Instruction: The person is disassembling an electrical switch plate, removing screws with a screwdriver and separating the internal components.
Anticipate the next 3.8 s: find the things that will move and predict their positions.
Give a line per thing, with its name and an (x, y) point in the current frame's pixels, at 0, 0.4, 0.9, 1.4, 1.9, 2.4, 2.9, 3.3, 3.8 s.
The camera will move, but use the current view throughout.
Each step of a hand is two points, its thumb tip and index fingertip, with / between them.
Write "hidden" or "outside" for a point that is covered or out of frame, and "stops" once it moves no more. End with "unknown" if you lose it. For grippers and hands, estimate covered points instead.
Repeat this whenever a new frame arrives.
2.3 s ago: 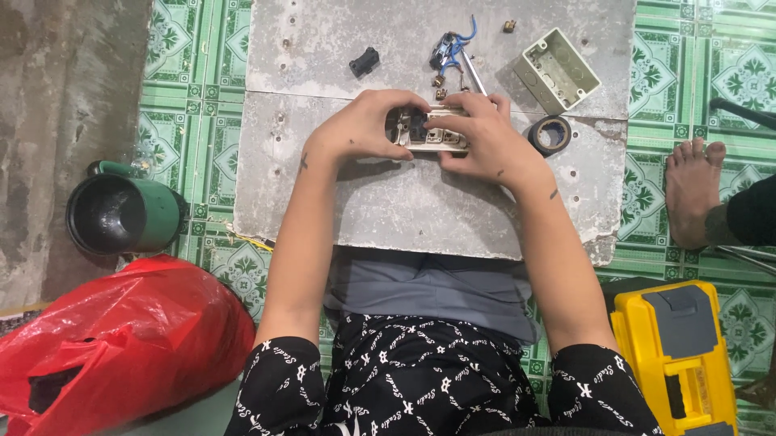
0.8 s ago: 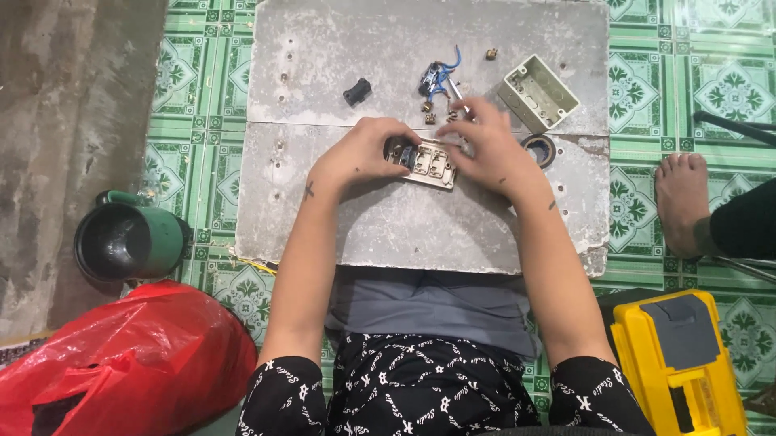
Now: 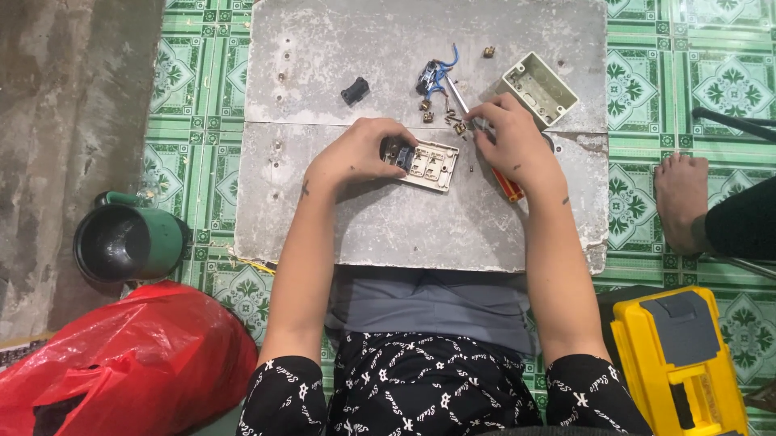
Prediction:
red and yellow screwdriver: (483, 136) (483, 136) (483, 136) (486, 137) (491, 133) (459, 92) stops
right hand: (480, 136)/(468, 122) (467, 179)/(476, 156) (469, 157)/(475, 152) (468, 144)/(471, 139) (481, 133)/(478, 129) (467, 127)/(468, 122) (443, 114)/(447, 112) (441, 114)/(442, 104) (412, 111)/(431, 104)

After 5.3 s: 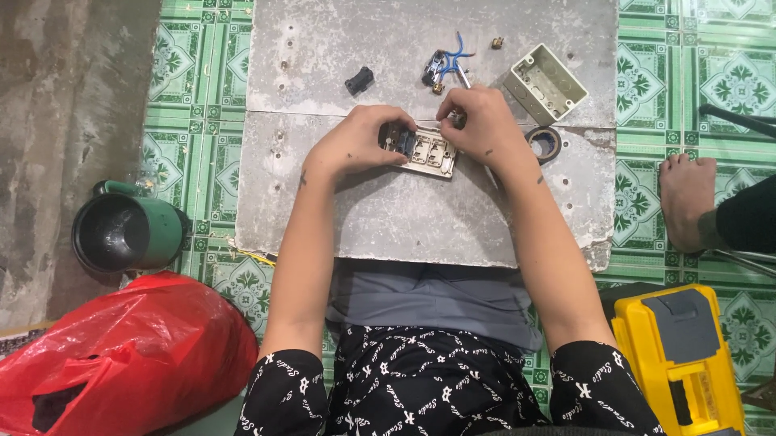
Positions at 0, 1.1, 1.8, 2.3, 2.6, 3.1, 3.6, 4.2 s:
left hand: (406, 165)/(415, 127) (405, 165)/(415, 129) (397, 162)/(409, 136) (397, 160)/(407, 137) (399, 161)/(409, 137) (397, 160)/(409, 136) (397, 162)/(410, 140) (393, 160)/(399, 142)
right hand: (446, 125)/(442, 119) (445, 125)/(440, 120) (443, 131)/(435, 134) (480, 103)/(473, 105) (468, 114)/(460, 113) (458, 121)/(452, 119) (427, 148)/(422, 148) (413, 159)/(412, 156)

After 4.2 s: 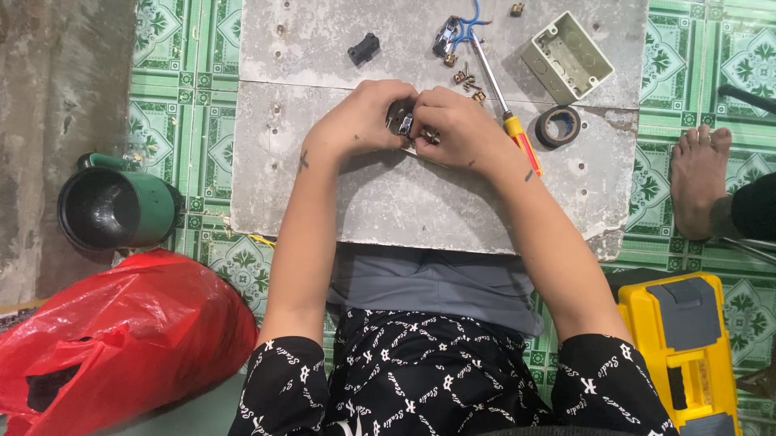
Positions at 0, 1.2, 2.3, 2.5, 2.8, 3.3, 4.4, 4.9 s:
white switch plate with black module: (420, 133) (424, 139) (433, 132) stops
red and yellow screwdriver: (503, 105) (503, 105) (522, 100) (537, 100) (550, 95) (482, 125) (449, 117) (454, 121)
left hand: (400, 140)/(406, 120) (401, 140)/(420, 114) (409, 147)/(427, 108) (410, 146)/(426, 109) (416, 141)/(430, 119) (418, 145)/(433, 128) (422, 146)/(431, 138) (422, 147)/(429, 137)
right hand: (421, 139)/(420, 135) (442, 118)/(435, 117) (525, 123)/(526, 102) (544, 115)/(550, 96) (545, 108)/(585, 96) (471, 102)/(505, 62) (439, 101)/(456, 62) (441, 107)/(460, 70)

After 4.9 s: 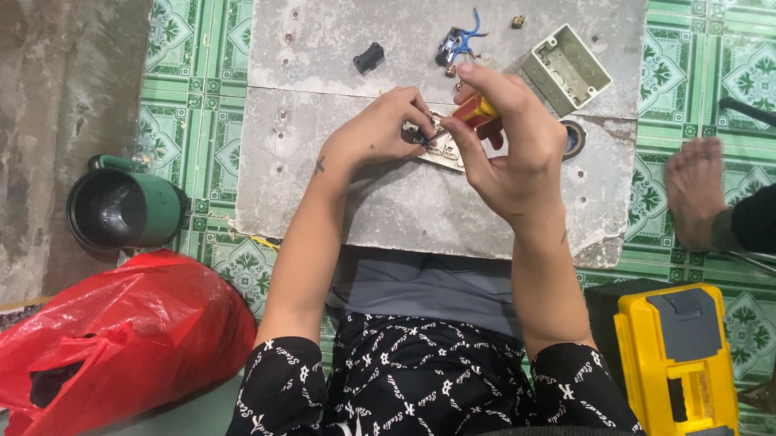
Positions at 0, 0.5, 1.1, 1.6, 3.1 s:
red and yellow screwdriver: (458, 120) (453, 135) (454, 142) (455, 142) (457, 125)
right hand: (446, 110)/(465, 75) (444, 136)/(464, 108) (451, 140)/(461, 109) (462, 137)/(451, 107) (458, 116)/(477, 83)

